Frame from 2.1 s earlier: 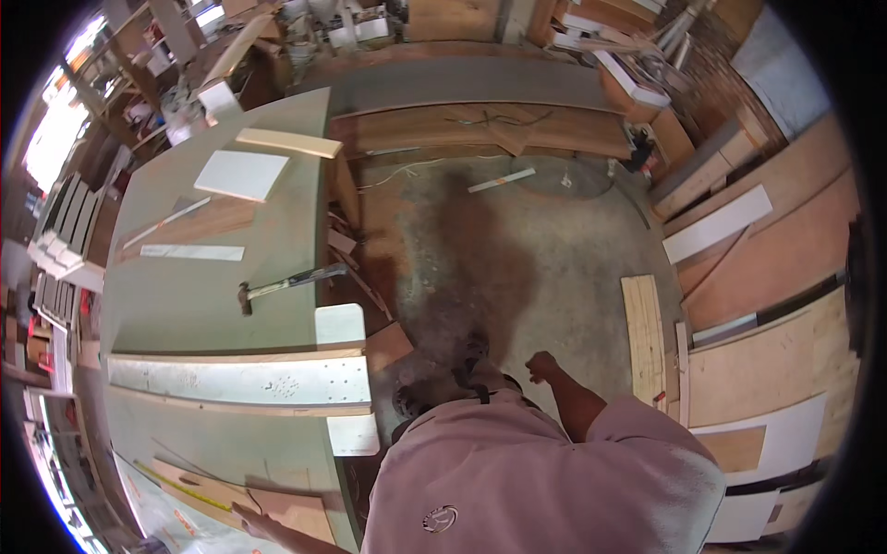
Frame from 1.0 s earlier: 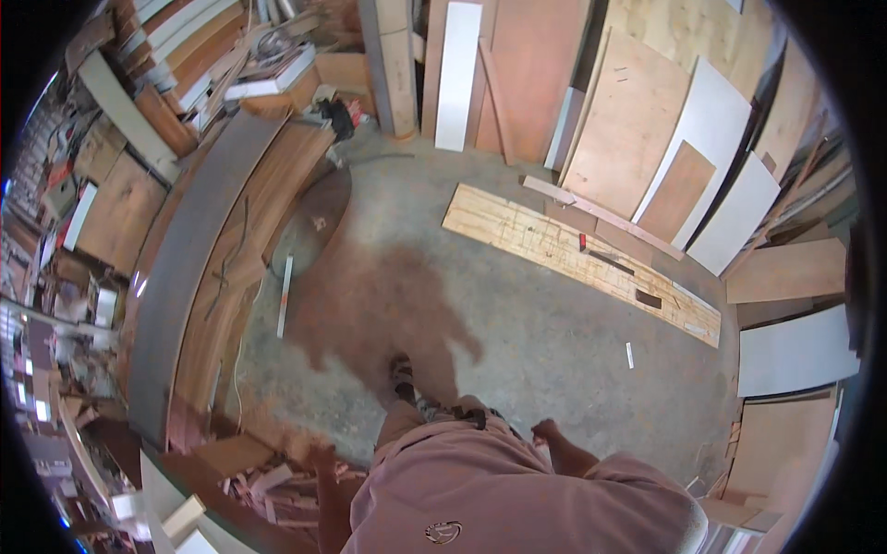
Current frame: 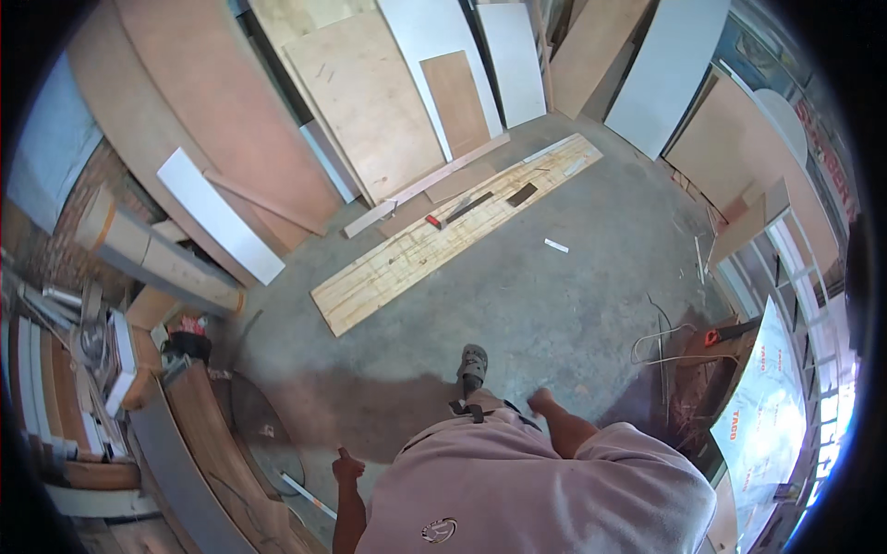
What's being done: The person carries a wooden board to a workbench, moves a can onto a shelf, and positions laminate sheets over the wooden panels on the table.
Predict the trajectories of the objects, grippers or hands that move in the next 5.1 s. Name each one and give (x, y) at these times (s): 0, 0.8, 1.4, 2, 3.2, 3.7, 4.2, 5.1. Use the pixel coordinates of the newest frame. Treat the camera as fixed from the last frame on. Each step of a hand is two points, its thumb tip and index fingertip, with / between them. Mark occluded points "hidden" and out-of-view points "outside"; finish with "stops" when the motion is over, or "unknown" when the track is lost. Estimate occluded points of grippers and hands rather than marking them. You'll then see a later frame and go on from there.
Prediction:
left hand: (353, 449)/(353, 454) (409, 300)/(407, 294) (467, 167)/(456, 180) (559, 186)/(545, 191) (524, 168)/(519, 172) (477, 193)/(475, 196) (531, 185)/(535, 193) (513, 208)/(520, 211)
right hand: (530, 413)/(532, 408) (535, 304)/(536, 308) (549, 303)/(548, 310) (598, 306)/(594, 308) (609, 252)/(606, 257) (593, 191)/(593, 195) (585, 151)/(587, 152) (499, 111)/(500, 113)

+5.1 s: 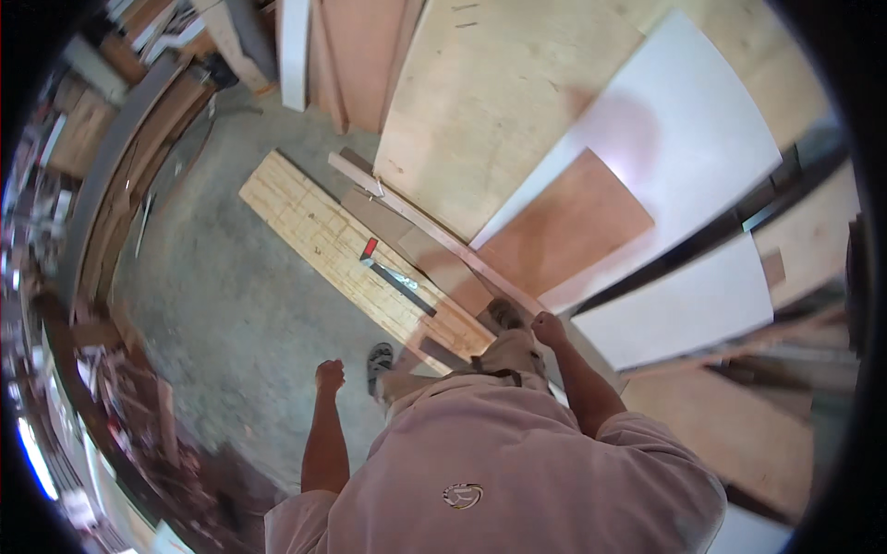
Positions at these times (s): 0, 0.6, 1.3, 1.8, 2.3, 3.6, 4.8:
light plywood board: (446, 273) (446, 273) (446, 273) (446, 273) (443, 272) (443, 272) (467, 263)
left hand: (339, 360)/(342, 370) (469, 415)/(457, 432) (441, 427)/(423, 436) (447, 418)/(428, 426) (451, 416)/(432, 424) (455, 415)/(435, 422) (465, 413)/(447, 426)
right hand: (533, 324)/(535, 325) (495, 284)/(496, 285) (430, 297)/(435, 283) (431, 296)/(434, 288) (476, 286)/(480, 281) (476, 274)/(479, 278) (480, 286)/(478, 295)

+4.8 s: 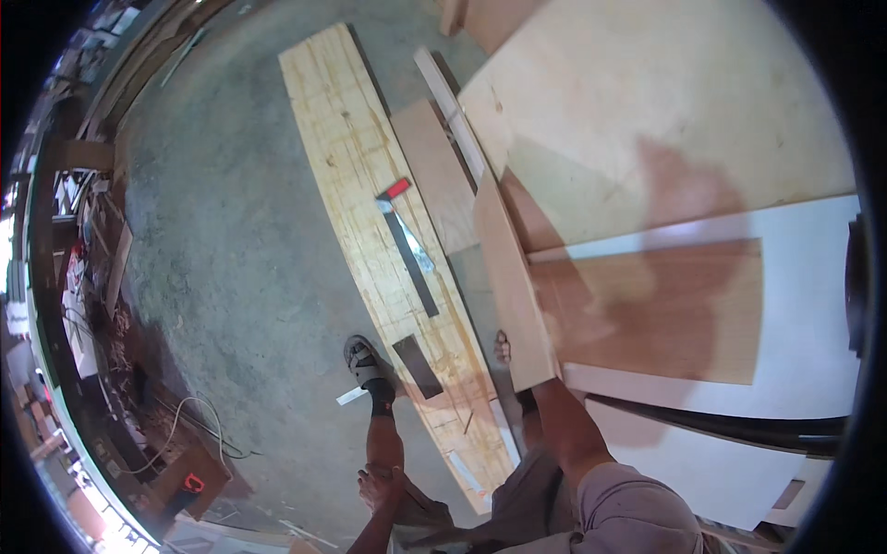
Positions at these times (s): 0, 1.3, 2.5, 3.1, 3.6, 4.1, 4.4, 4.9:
light plywood board: (514, 284) (81, 411) (35, 341) stops
left hand: (397, 471)/(368, 469) (97, 456)/(106, 448) (65, 421)/(69, 419) (115, 453)/(115, 448) (132, 433)/(135, 431) (108, 402)/(112, 398) (112, 411)/(114, 404) (177, 408)/(183, 402)
right hand: (513, 326)/(502, 338) (73, 407)/(82, 408) (29, 327)/(31, 323) (33, 327)/(33, 323) (41, 338)/(39, 344) (43, 363)/(43, 364) (60, 397)/(60, 398) (72, 410)/(66, 401)

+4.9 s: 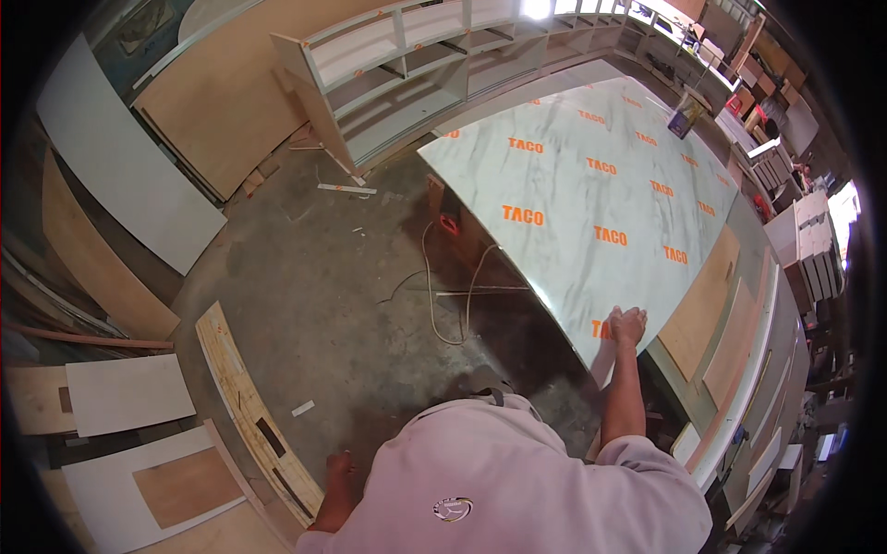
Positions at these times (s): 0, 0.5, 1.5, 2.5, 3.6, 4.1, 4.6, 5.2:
purple and silver tin can: (686, 114) (686, 114) (686, 114) (686, 114) (684, 122) (696, 151) (646, 53) outside
left hand: (352, 451)/(349, 455) (340, 394)/(339, 401) (303, 183)/(296, 187) (430, 98)/(422, 99) (488, 72)/(481, 72) (478, 80)/(470, 86) (481, 76)/(477, 83) (414, 139)/(417, 143)
right hand: (615, 308)/(637, 306) (561, 229)/(588, 233) (526, 173)/(546, 176) (594, 109)/(596, 114) (691, 97)/(705, 92) (698, 119)/(709, 121) (642, 31)/(650, 22) outside

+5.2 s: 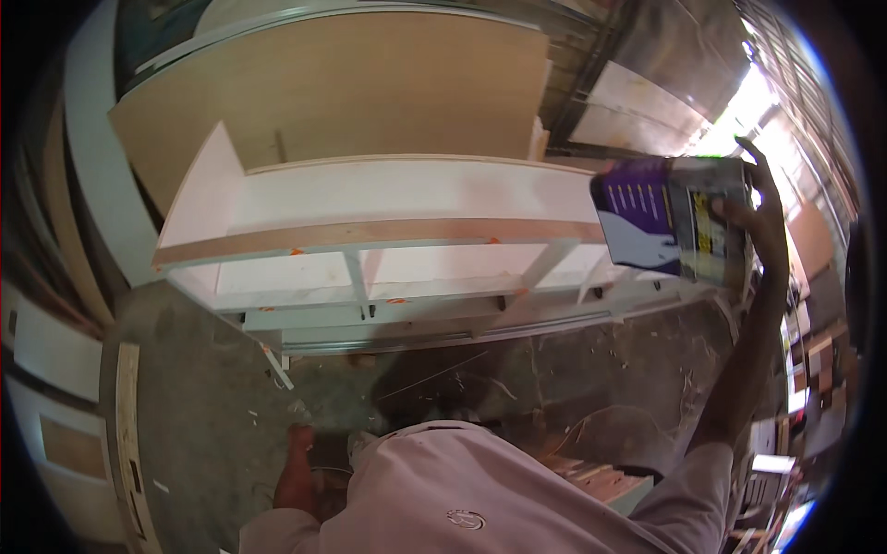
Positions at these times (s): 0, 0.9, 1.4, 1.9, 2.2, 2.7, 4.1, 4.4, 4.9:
purple and silver tin can: (672, 217) (463, 184) (453, 193) stops
left hand: (309, 428)/(311, 433) (380, 477)/(376, 479) (323, 475)/(328, 475) (224, 479)/(235, 480) (214, 513)/(222, 507) outside outside outside outside
right hand: (723, 206)/(736, 142) (467, 164)/(455, 137) (371, 138)/(372, 112) (154, 334)/(155, 331) (123, 383)/(124, 383) (108, 461)/(112, 462) outside outside outside

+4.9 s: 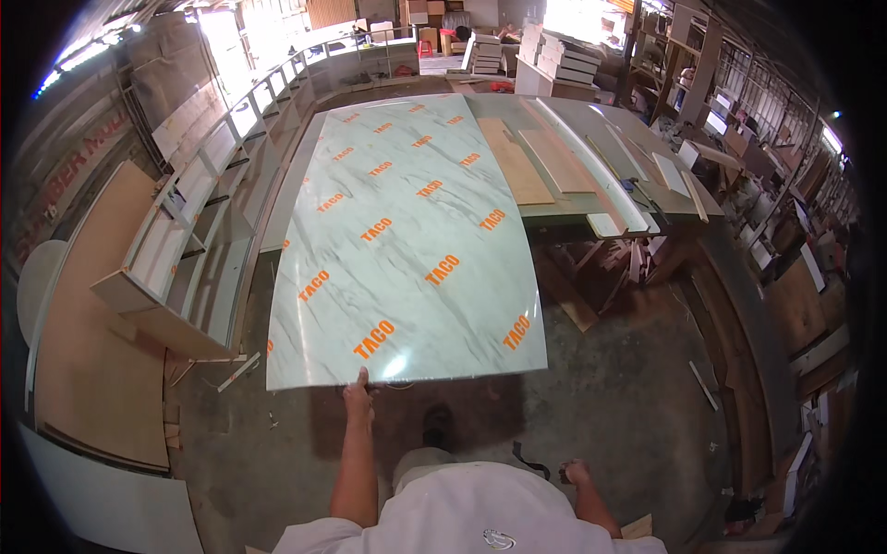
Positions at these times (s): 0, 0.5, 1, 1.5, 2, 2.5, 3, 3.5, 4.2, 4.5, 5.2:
marble-patterned TACO laminate sheet: (395, 222) (413, 262) (406, 266) (396, 220) (396, 220) (394, 200) (393, 191) (392, 176) (400, 190) (410, 206) (440, 250)
left hand: (364, 368)/(370, 375) (390, 470)/(398, 474) (400, 467)/(409, 475) (409, 474)/(404, 482) (340, 395)/(339, 404) (290, 246)/(279, 255) (285, 235)/(273, 247) (260, 222)/(263, 237) (259, 239)/(269, 254) (268, 262)/(281, 279) (291, 350)/(304, 372)
right hand: (563, 465)/(558, 466) (561, 519)/(563, 518) (564, 468)/(562, 471) (560, 506)/(562, 509) (559, 394)/(556, 396) (516, 218)/(525, 219) (499, 198)/(511, 202) (530, 180)/(539, 187) (551, 203)/(549, 210) (559, 227)/(557, 238) (609, 276)/(602, 285)

